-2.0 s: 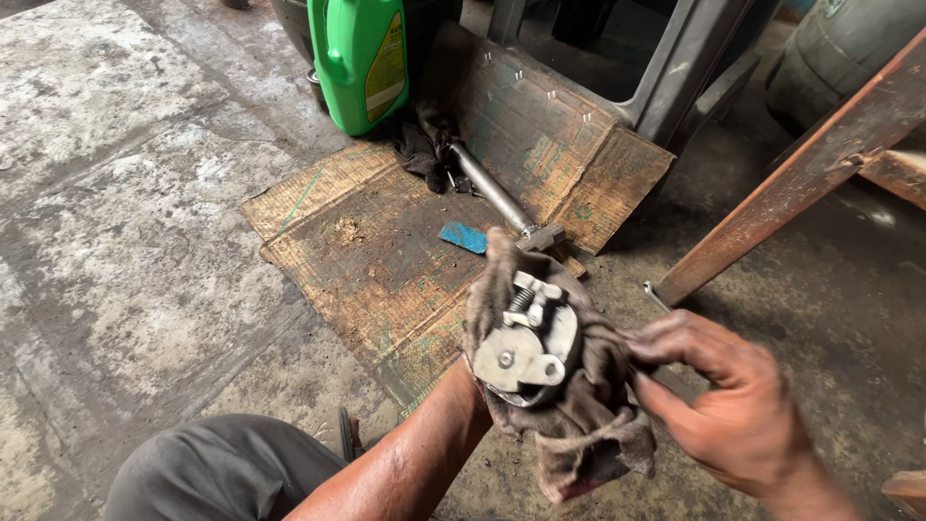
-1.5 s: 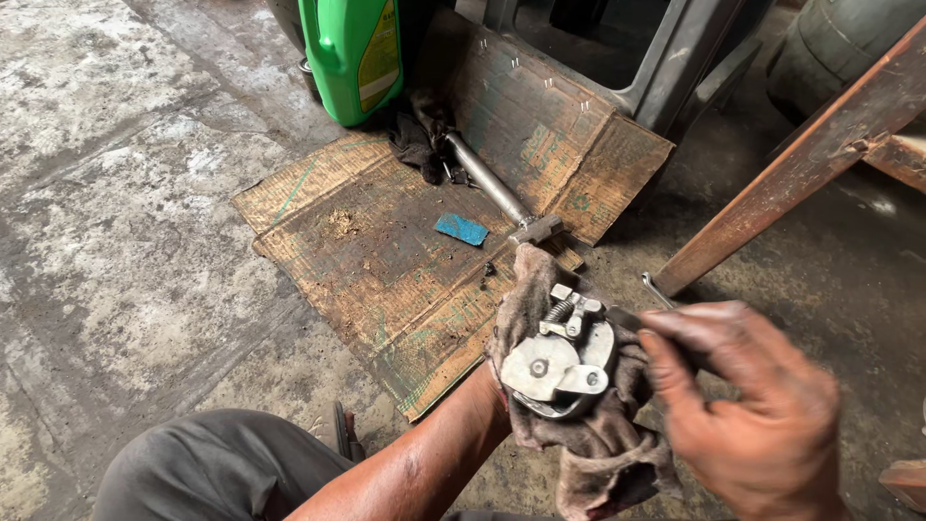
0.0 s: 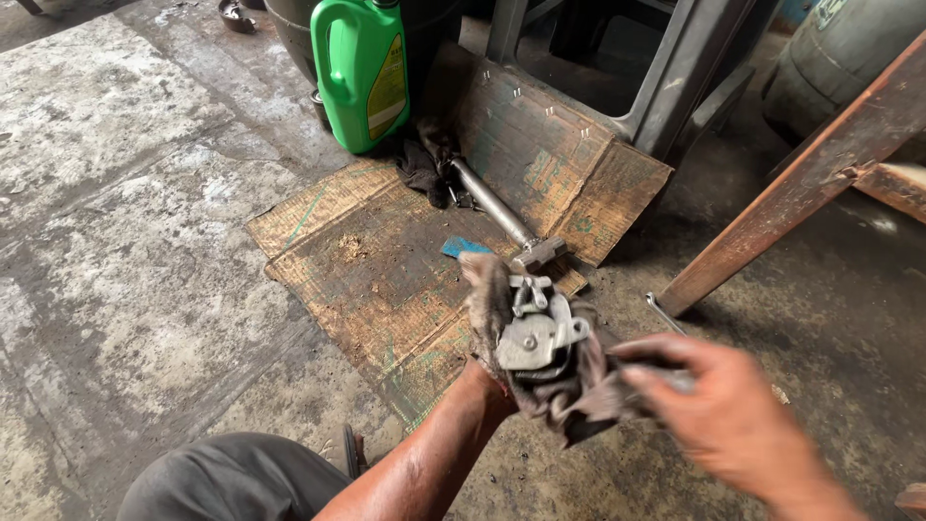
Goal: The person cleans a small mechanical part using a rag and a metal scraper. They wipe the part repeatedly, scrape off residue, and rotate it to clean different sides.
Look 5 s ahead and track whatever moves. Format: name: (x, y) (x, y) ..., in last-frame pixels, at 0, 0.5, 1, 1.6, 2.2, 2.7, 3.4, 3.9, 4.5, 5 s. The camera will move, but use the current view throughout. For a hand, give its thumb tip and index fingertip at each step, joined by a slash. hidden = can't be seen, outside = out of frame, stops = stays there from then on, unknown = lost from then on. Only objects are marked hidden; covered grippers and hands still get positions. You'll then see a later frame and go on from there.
metal mechanical part with spring and lever: (537, 334) (566, 370) (576, 383) (577, 398) (556, 371) (529, 363) (539, 389) (538, 382) (551, 365) (550, 356)
dirty grey-brown rag: (567, 391) (589, 439) (545, 343) (551, 342) (551, 433) (578, 424) (579, 440) (573, 444) (527, 320) (535, 301)
flat metal scraper: (663, 379) (633, 335) (625, 358) (644, 386) (618, 349) (697, 350) (662, 335) (612, 344) (646, 368) (644, 365)
left hand: (587, 323)/(612, 322) (594, 334)/(617, 332) (585, 338)/(603, 325) (581, 349)/(605, 338) (564, 322)/(579, 302) (539, 278)/(565, 301) (563, 324)/(579, 352) (566, 341)/(578, 368) (548, 304)/(566, 327) (542, 293)/(560, 312)
right hand: (643, 379)/(631, 362) (640, 356)/(646, 335) (633, 382)/(628, 365) (643, 410)/(639, 401) (628, 374)/(624, 365) (670, 335)/(665, 335) (649, 346)/(643, 342) (623, 343)/(610, 341) (639, 368)/(628, 344) (618, 372)/(611, 360)

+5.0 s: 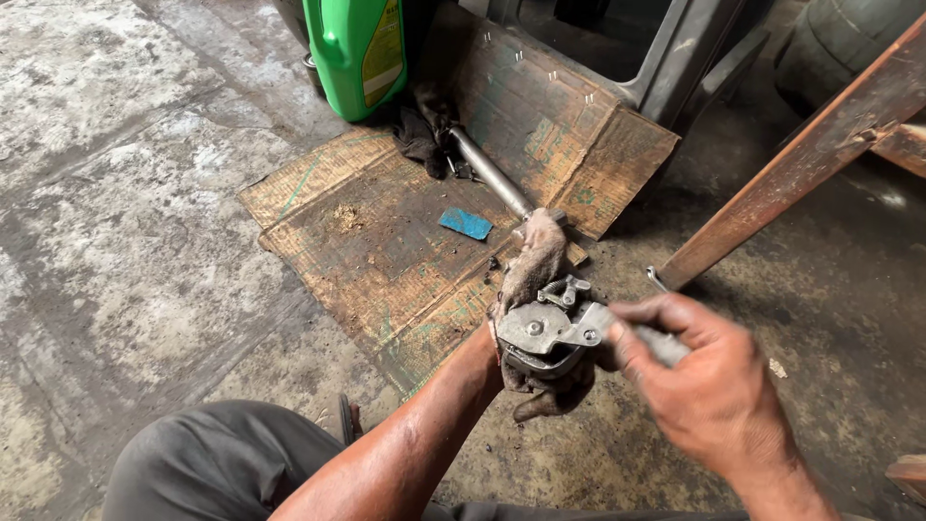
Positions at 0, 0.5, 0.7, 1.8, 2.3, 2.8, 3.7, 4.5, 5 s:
metal mechanical part with spring and lever: (547, 330) (545, 329) (548, 328) (549, 322) (531, 296) (539, 306) (527, 299) (529, 297) (495, 283)
dirty grey-brown rag: (532, 275) (523, 279) (527, 275) (526, 272) (480, 264) (495, 273) (477, 270) (477, 266) (452, 250)
flat metal scraper: (642, 337) (627, 351) (622, 329) (616, 315) (551, 346) (593, 341) (562, 340) (566, 347) (501, 380)
left hand: (540, 267)/(558, 286) (535, 261)/(553, 280) (534, 263)/(552, 281) (521, 265)/(538, 277) (488, 254)/(502, 258) (492, 253)/(499, 244) (490, 247)/(496, 244) (479, 241)/(490, 239) (457, 234)/(470, 231)
right hand: (616, 345)/(609, 333) (610, 337)/(609, 335) (600, 327)/(598, 317) (605, 328)/(598, 322) (568, 347)/(561, 343) (573, 322)/(573, 320) (564, 331)/(568, 325) (565, 326)/(555, 316) (537, 356)/(524, 349)

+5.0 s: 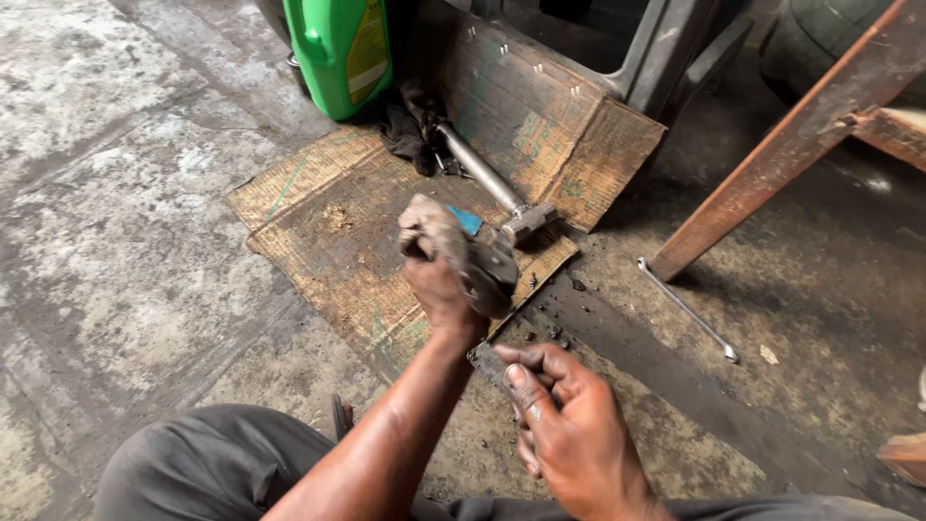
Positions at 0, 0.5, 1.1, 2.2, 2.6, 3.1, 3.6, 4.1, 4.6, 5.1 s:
metal mechanical part with spring and lever: (489, 275) (565, 278) (568, 297) (556, 290) (589, 334) (592, 342) (564, 288) (564, 286) (622, 303) (638, 344)
dirty grey-brown rag: (444, 243) (524, 257) (514, 253) (492, 256) (535, 277) (540, 276) (500, 258) (501, 264) (573, 276) (593, 323)
flat metal scraper: (496, 372) (677, 287) hidden (685, 305) (639, 327) (644, 336) (617, 321) (604, 308) (669, 305) (726, 345)
left hand: (449, 227)/(462, 224) (511, 218)/(562, 229) (503, 230)/(566, 242) (478, 248)/(530, 239) (533, 261)/(580, 271) (520, 258)/(575, 257) (518, 259)/(544, 231) (549, 290)/(537, 260) (579, 281)/(608, 298) (591, 299)/(648, 321)
right hand: (532, 347)/(519, 340) (629, 287)/(627, 289) (563, 357)/(609, 305) (663, 289)/(637, 308) (590, 411)/(624, 325) (544, 390)/(625, 310) (554, 331)/(610, 332) (559, 311)/(599, 315) (628, 360)/(646, 306) (665, 415)/(701, 317)

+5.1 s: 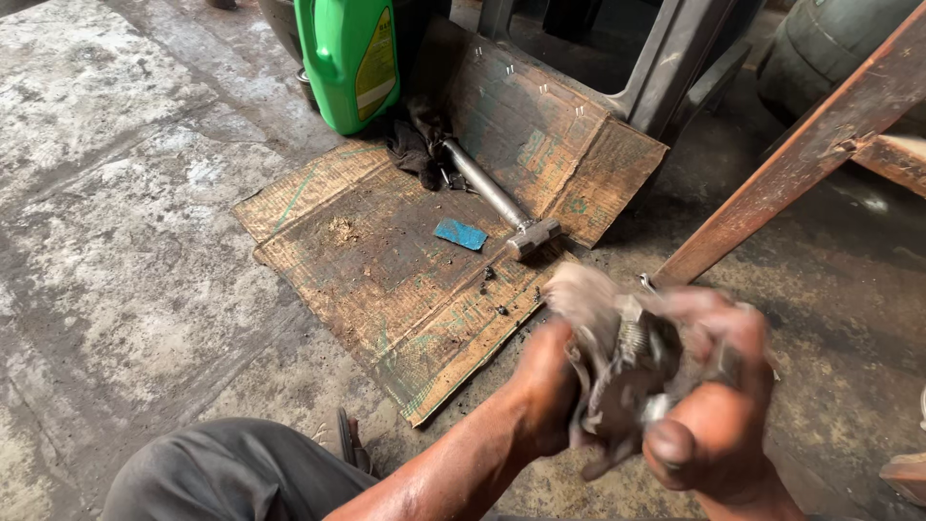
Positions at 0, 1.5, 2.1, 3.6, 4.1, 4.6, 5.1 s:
metal mechanical part with spring and lever: (639, 362) (602, 346) (601, 348) (541, 303) (560, 309) (567, 305) (549, 301)
dirty grey-brown rag: (593, 340) (582, 432) (578, 435) (515, 277) (514, 279) (520, 275) (525, 280)
flat metal scraper: (726, 365) (746, 329) (754, 333) (610, 349) (617, 346) (615, 340) (602, 331)
left hand: (592, 317)/(647, 339) (545, 277)/(600, 305) (551, 275)/(605, 308) (509, 286)/(571, 268) (527, 290)/(587, 290) (532, 299)/(566, 305) (508, 271)/(571, 261)
right hand: (669, 435)/(701, 337) (643, 364)/(704, 336) (667, 331)/(713, 342) (591, 312)/(593, 305) (603, 311)/(610, 320) (604, 304)/(608, 320) (592, 321)/(585, 315)

